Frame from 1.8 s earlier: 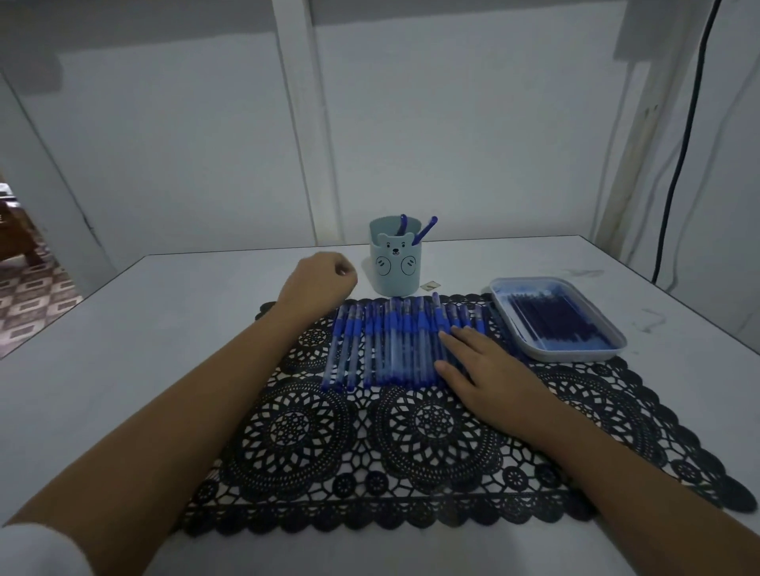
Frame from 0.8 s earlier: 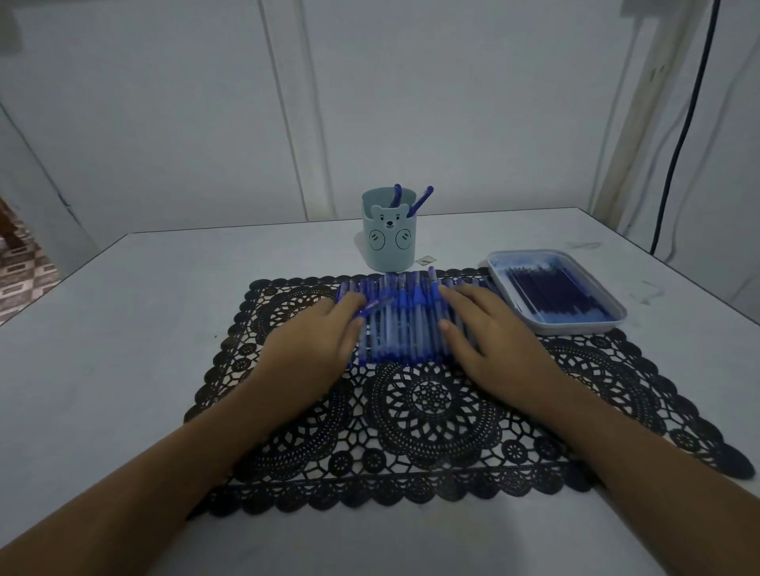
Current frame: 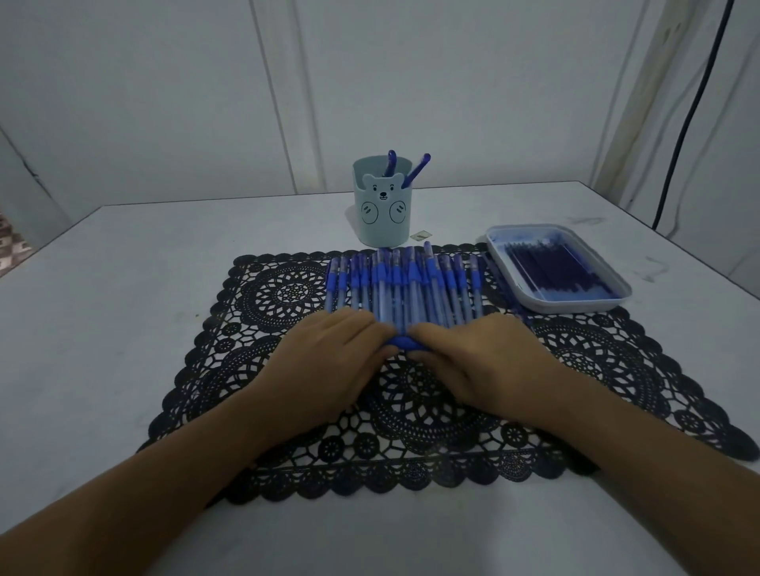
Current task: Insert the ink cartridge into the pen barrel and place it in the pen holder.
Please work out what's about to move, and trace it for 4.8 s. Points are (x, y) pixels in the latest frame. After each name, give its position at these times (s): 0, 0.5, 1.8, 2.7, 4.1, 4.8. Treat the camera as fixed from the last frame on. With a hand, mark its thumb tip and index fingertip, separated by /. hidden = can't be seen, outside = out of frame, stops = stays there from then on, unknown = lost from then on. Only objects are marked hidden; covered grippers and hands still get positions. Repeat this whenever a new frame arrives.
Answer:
blue gel pen: (397, 341) (374, 316) (397, 333) (383, 316) (382, 312) (371, 305)
clear blue pen cap: (437, 330) (452, 328) (453, 356) stops
small silver pen tip: hidden (412, 309) (426, 330) (451, 300) hidden hidden
clear empty ink cartridge: hidden hidden hidden (421, 306) (434, 296) (497, 276)
left hand: (395, 343)/(391, 333) (373, 317)/(368, 318) (393, 335)/(394, 327) (381, 318)/(382, 321) (378, 314)/(382, 320) (368, 309)/(373, 303)
right hand: (408, 353)/(414, 352) (444, 325)/(429, 308) (422, 324)/(432, 337) (441, 305)/(443, 303) (461, 286)/(459, 297) (501, 285)/(519, 286)

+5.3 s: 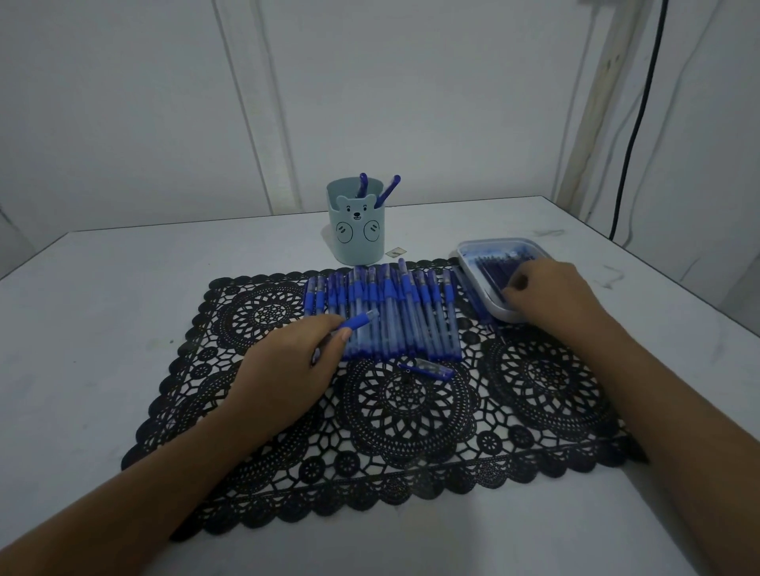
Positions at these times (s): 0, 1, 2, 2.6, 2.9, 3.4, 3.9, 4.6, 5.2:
blue gel pen: (350, 323) (350, 323) (355, 326) (357, 327) (354, 325) (354, 324) (358, 330) (370, 346) (370, 347)
small silver pen tip: hidden hidden hidden hidden hidden hidden (413, 307) (399, 342) (400, 342)
dark blue ink cartridge: (505, 280) (484, 236) (459, 280) (427, 296) (410, 298) (386, 308) (391, 317) hidden hidden
left hand: (349, 329)/(351, 325) (348, 328)/(352, 324) (350, 328)/(359, 323) (350, 329)/(362, 325) (350, 329)/(360, 322) (348, 328)/(358, 321) (355, 331)/(362, 328) (367, 345)/(373, 341) (365, 347)/(373, 342)
right hand: (507, 285)/(512, 293) (491, 246)/(495, 252) (424, 294)/(421, 288) (405, 310)/(385, 299) (437, 277)/(427, 278) (389, 368)/(384, 358) (412, 307)/(406, 302) (391, 332)/(403, 349) (392, 333)/(407, 357)

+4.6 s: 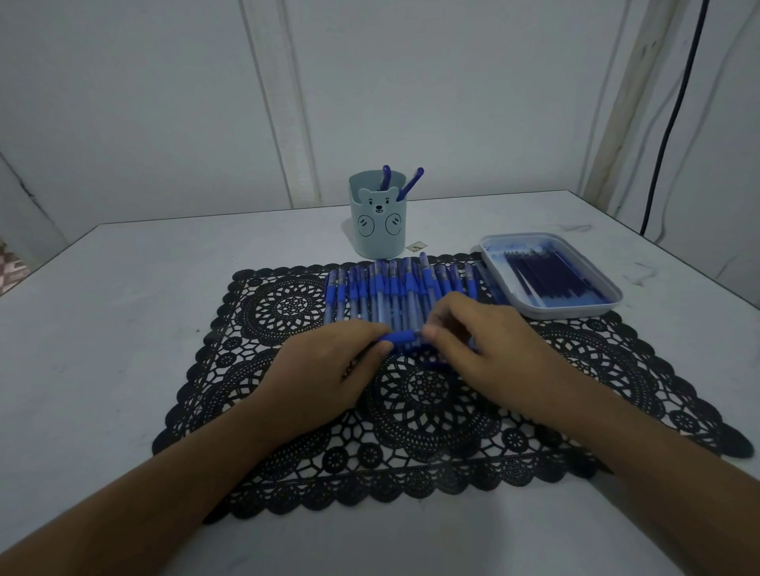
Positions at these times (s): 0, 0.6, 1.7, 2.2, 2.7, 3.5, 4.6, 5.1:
blue gel pen: (394, 338) (395, 339) (385, 324) (389, 329) (388, 332) (324, 98) (398, 180) (398, 180)
clear blue pen cap: hidden hidden (451, 361) (439, 318) (423, 323) (304, 50) (408, 161) (408, 161)
small silver pen tip: (424, 335) (424, 335) (421, 316) (423, 322) (415, 326) hidden hidden hidden
left hand: (391, 338)/(396, 334) (389, 339)/(396, 335) (383, 330)/(386, 318) (386, 334)/(387, 325) (382, 329)/(388, 335) (326, 93)/(326, 94) (332, 294)/(324, 296) (323, 292)/(313, 293)
right hand: (416, 325)/(427, 342) (417, 326)/(432, 351) (435, 358)/(447, 348) (433, 314)/(428, 312) (414, 325)/(405, 319) (423, 321)/(422, 280) stops

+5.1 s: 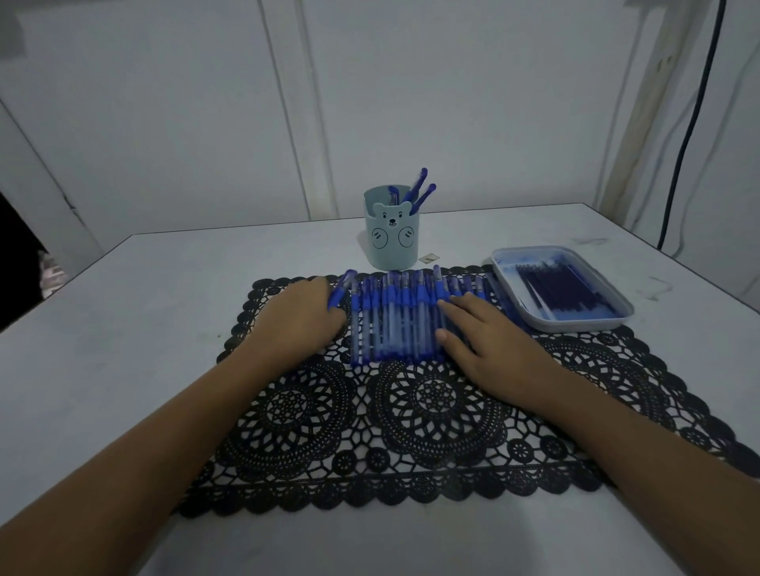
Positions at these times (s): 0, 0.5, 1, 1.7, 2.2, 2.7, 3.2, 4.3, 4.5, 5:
blue gel pen: (335, 300) (396, 342) (395, 344) (378, 320) (400, 338) (401, 337) (399, 335) (385, 319) (389, 320) (401, 328)
clear blue pen cap: (346, 281) (420, 342) (429, 348) (441, 355) (446, 388) stops
small silver pen tip: hidden hidden hidden (423, 318) (443, 345) (441, 341) (438, 339) hidden hidden hidden
clear empty ink cartridge: hidden hidden hidden hidden hidden hidden hidden (424, 316) (427, 317) (441, 328)
left hand: (336, 302)/(328, 302) (402, 348)/(393, 350) (401, 353)/(398, 357) (384, 333)/(382, 336) (403, 354)/(403, 345) (399, 348)/(403, 347) (399, 346)/(401, 343) (385, 330)/(391, 334) (389, 331)/(392, 336) (396, 341)/(400, 342)
right hand: (435, 328)/(435, 291) (417, 355)/(414, 335) (411, 357)/(410, 363) (429, 365)/(416, 345) (438, 320)/(452, 363) (435, 328)/(444, 357) (433, 327)/(441, 341) (441, 371)/(422, 364) (446, 361)/(424, 348) (447, 322)/(445, 326)

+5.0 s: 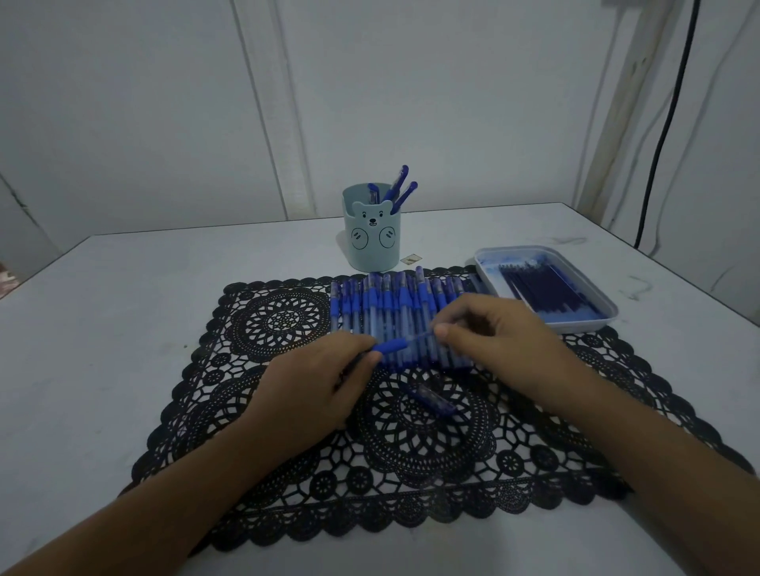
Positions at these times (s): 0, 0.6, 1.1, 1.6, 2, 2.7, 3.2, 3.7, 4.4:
blue gel pen: (384, 347) (364, 331) (366, 329) (367, 332) (373, 333) (371, 330) (376, 335) stops
clear empty ink cartridge: (425, 334) (483, 296) (484, 304) (484, 304) hidden hidden hidden hidden hidden
dark blue ink cartridge: hidden hidden (521, 286) (507, 280) (501, 210) (480, 272) (471, 284) (437, 307) (411, 321)
left hand: (378, 349)/(382, 350) (359, 335)/(365, 332) (362, 337)/(365, 334) (363, 336)/(367, 336) (365, 337)/(371, 335) (364, 331)/(374, 332) (369, 338)/(377, 342) stops
right hand: (431, 328)/(429, 332) (492, 308)/(500, 300) (528, 279)/(536, 286) (531, 292)/(543, 310) (467, 264)/(456, 256) (432, 305)/(417, 294) (446, 286)/(403, 299) (416, 319)/(407, 323) (437, 353)/(409, 348)

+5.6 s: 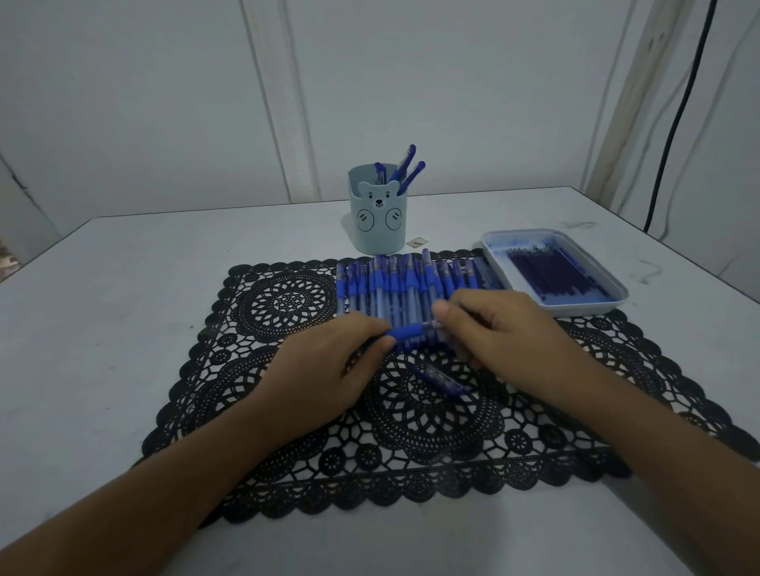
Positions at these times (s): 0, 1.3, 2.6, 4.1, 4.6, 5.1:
blue gel pen: (400, 334) (387, 318) (392, 324) (397, 170) stops
blue gel pen: (341, 295) (341, 295) (341, 295) (341, 295) (319, 317) (384, 320)
clear blue pen cap: (441, 380) (436, 379) (427, 313) (406, 155) stops
small silver pen tip: (435, 325) (425, 305) (420, 316) hidden hidden hidden
left hand: (392, 335)/(397, 333) (383, 321)/(389, 312) (384, 323)/(392, 323) (341, 227)/(345, 234) (331, 306)/(314, 314) (374, 323)/(372, 323)
right hand: (428, 303)/(441, 337) (419, 390)/(425, 371) (412, 316)/(403, 310) (428, 312)/(422, 273) (429, 311)/(424, 276) (414, 333)/(408, 293)

